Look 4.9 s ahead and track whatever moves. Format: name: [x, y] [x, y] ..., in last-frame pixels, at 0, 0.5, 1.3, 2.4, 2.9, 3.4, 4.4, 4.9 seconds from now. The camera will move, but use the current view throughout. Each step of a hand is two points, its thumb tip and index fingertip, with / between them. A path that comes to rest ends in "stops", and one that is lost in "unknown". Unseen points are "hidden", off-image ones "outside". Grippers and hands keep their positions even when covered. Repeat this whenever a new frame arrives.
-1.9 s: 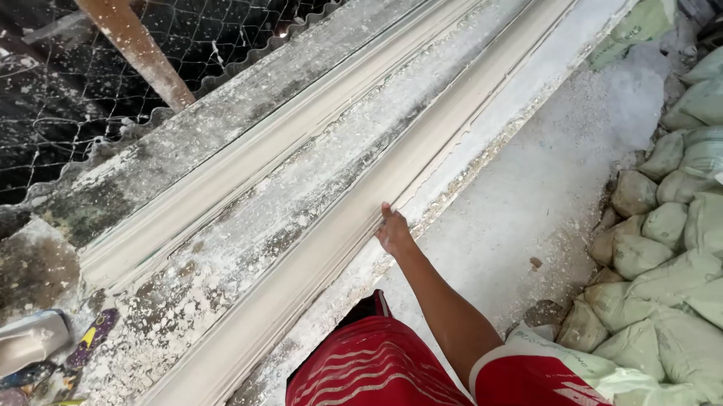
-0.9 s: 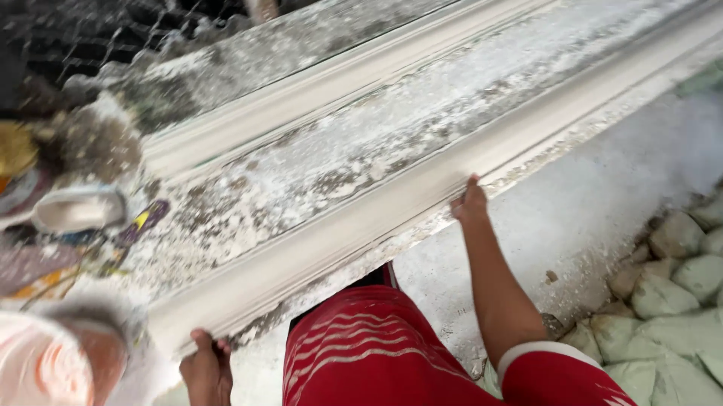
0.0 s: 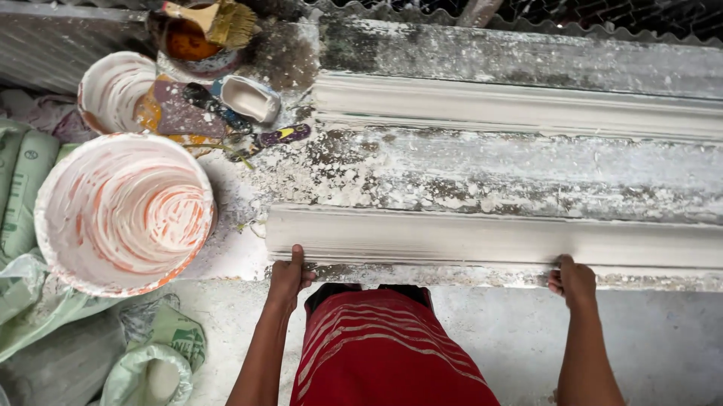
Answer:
long white plaster cornice: [542, 242] [523, 247] stops
scraper with purple and yellow handle: [282, 135] [282, 135] [282, 135] hidden [270, 153] [211, 125] [208, 129] [208, 129]
left hand: [296, 244]/[307, 265] [291, 224]/[284, 229] [305, 219]/[295, 203] [301, 142]/[301, 130] [292, 187]/[292, 159] [249, 144]/[229, 126] [302, 94]/[285, 86] [319, 98]/[287, 93]
right hand: [563, 256]/[556, 267] [523, 249]/[523, 246] [461, 235]/[469, 219] [479, 232]/[487, 217] [469, 226]/[474, 209] [471, 207]/[479, 192] [471, 209]/[476, 198] [469, 211]/[474, 199]

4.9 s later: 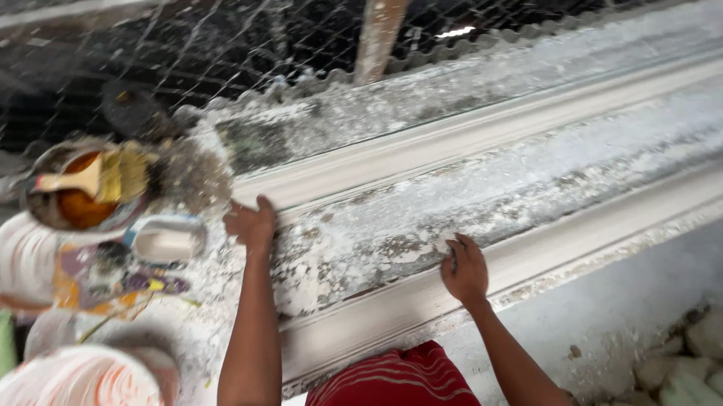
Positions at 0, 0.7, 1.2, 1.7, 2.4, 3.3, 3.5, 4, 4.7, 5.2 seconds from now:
long plaster cornice mold with greenish edges: [486, 133] [486, 133] [489, 137] [481, 145] [524, 160] [655, 108] [642, 110] [621, 111] [579, 136] [448, 130]
left hand: [264, 196]/[228, 202] [252, 181]/[228, 179] [263, 179]/[241, 170] [262, 193]/[237, 188] [304, 218]/[278, 201] [602, 100]/[590, 88] [584, 109]/[567, 102] [561, 122]/[548, 113] [567, 126]/[554, 116] [555, 94]/[533, 86]
right hand: [451, 256]/[451, 242] [449, 261]/[450, 245] [449, 262]/[450, 246] [448, 260]/[450, 245] [505, 240]/[506, 228] [693, 94]/[695, 82] [681, 86]/[681, 77] [675, 82]/[674, 73] [664, 102]/[664, 92] [612, 82]/[616, 68]

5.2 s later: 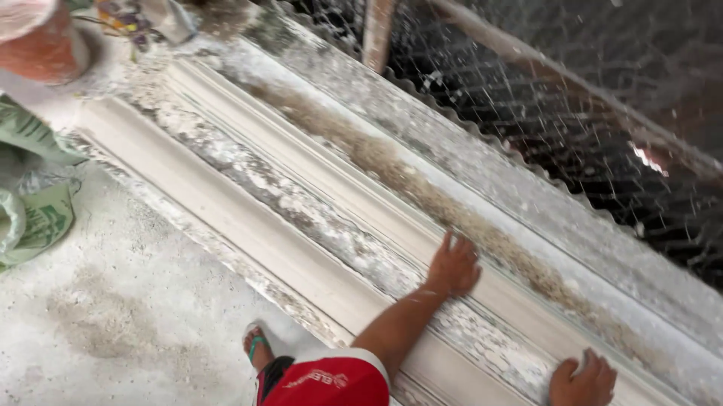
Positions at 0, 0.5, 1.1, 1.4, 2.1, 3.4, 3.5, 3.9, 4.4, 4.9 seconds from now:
long plaster cornice mold with greenish edges: [412, 235] [301, 191] stops
large plaster-coated orange bucket: [40, 43] [40, 43] [40, 43] [40, 43] [84, 43] [96, 45] [97, 47] [104, 60] [103, 73] [72, 60]
small white plastic scoop: [169, 19] [169, 19] [169, 19] [169, 19] [174, 38] outside outside outside outside outside
left hand: [483, 271]/[477, 251] [330, 323]/[339, 294] [185, 267]/[192, 259] [117, 199]/[124, 205] [126, 139]/[131, 131] [126, 108]/[137, 109] [127, 109]/[138, 109] [130, 118]/[138, 118] [120, 138]/[122, 134] [82, 119]/[83, 112]
right hand: [578, 361]/[592, 354] [386, 333]/[389, 319] [220, 227]/[215, 229] [255, 191]/[260, 189] [266, 122]/[286, 119] [151, 106]/[183, 125] [150, 103]/[185, 116] [151, 115]/[176, 99] [165, 132]/[189, 113] [136, 110]/[164, 98]

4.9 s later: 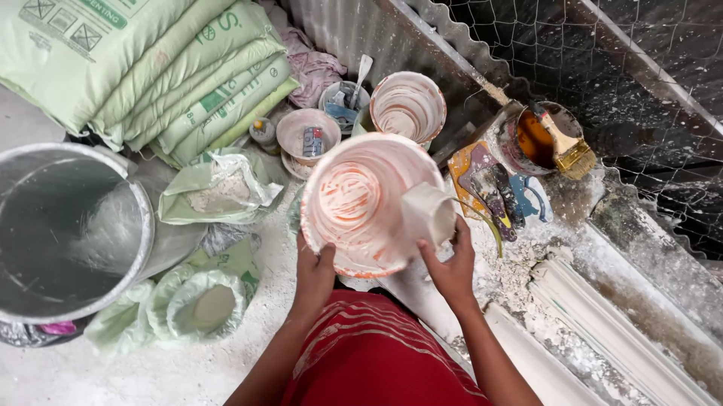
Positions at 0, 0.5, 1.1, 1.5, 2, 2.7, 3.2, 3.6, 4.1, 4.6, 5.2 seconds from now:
large plaster-coated orange bucket: [371, 205] [294, 169] [310, 189] [283, 109] [309, 101] stops
small white plastic scoop: [428, 215] [403, 206] [402, 158] [389, 154] [388, 160] [392, 178] [379, 118] [379, 107] [395, 90] stops
yellow raffia strip: [480, 214] [480, 214] [480, 214] [480, 214] [480, 214] [480, 214] [480, 214] [480, 214] [480, 214] [445, 193] [473, 259]
left hand: [331, 245]/[315, 218] [281, 218]/[258, 202] [306, 224]/[291, 225] [288, 149]/[274, 154] [290, 148]/[290, 160] [391, 193]/[390, 148] [380, 115]/[366, 128] [381, 106]/[367, 117] [412, 160]/[408, 152] [420, 176]/[426, 172] [508, 238]/[506, 241]
right hand: [421, 242]/[450, 212] [406, 228]/[426, 215] [397, 183]/[424, 167] [390, 185]/[410, 163] [386, 195]/[409, 172] [392, 205]/[403, 181] [415, 192]/[426, 174] [416, 191]/[425, 173] [415, 186]/[423, 168] [458, 221]/[470, 213] [480, 274]/[469, 270]

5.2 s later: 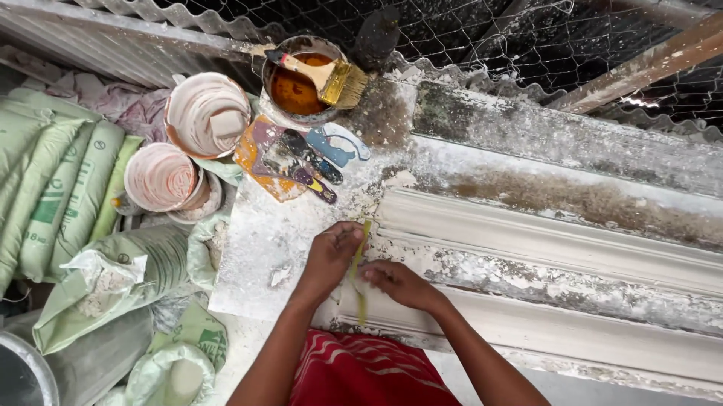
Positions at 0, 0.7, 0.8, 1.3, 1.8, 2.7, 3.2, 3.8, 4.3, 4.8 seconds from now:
yellow raffia strip: [359, 262] [371, 252] [374, 256] [395, 282] [487, 315] [583, 329] [571, 339] [572, 343] [710, 334] [641, 352]
left hand: [359, 233]/[365, 233] [370, 257]/[376, 254] [370, 261]/[376, 256] [394, 286]/[386, 285] [482, 310]/[480, 305] [578, 330]/[579, 317] [565, 333]/[563, 311] [566, 325]/[555, 316] [437, 247]/[436, 247] [463, 242]/[445, 222]
right hand: [370, 275]/[363, 275] [380, 261]/[381, 247] [381, 263]/[383, 248] [398, 284]/[399, 280] [493, 301]/[485, 295] [579, 317]/[575, 301] [563, 322]/[567, 318] [561, 321]/[552, 317] outside [668, 330]/[657, 330]

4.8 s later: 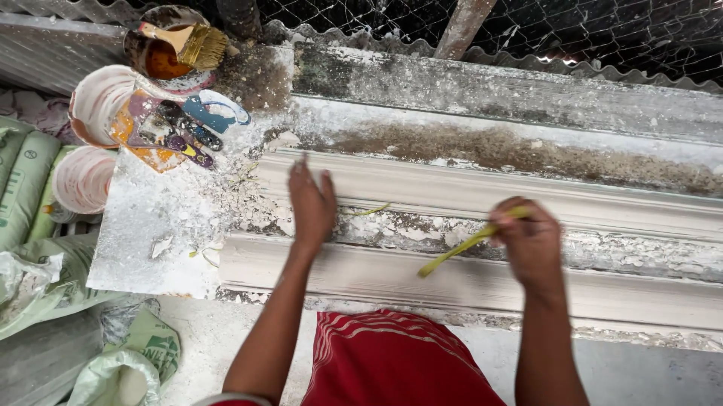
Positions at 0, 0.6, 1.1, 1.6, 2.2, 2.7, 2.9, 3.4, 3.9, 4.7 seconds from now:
yellow raffia strip: [474, 239] [400, 236] [400, 219] [403, 222] [400, 221] [398, 224] [461, 213] [437, 224] [291, 270] [257, 277]
thin yellow raffia strand: hidden hidden hidden hidden hidden hidden [353, 201] [327, 206] [296, 240] [296, 240]
left hand: [328, 174]/[311, 158] [397, 231]/[396, 214] [395, 227]/[393, 227] [399, 236]/[392, 232] [391, 221]/[393, 218] [386, 220]/[383, 215] [318, 192]/[319, 191] [288, 195]/[259, 188] [265, 274]/[269, 269] [229, 287]/[230, 285]
right hand: [503, 215]/[498, 220] [414, 225]/[411, 219] [408, 227]/[410, 222] [401, 234]/[404, 223] [404, 225]/[405, 204] [398, 225]/[395, 220] [500, 208]/[495, 213] [457, 201]/[449, 196] [303, 254]/[304, 250] [256, 264]/[258, 261]

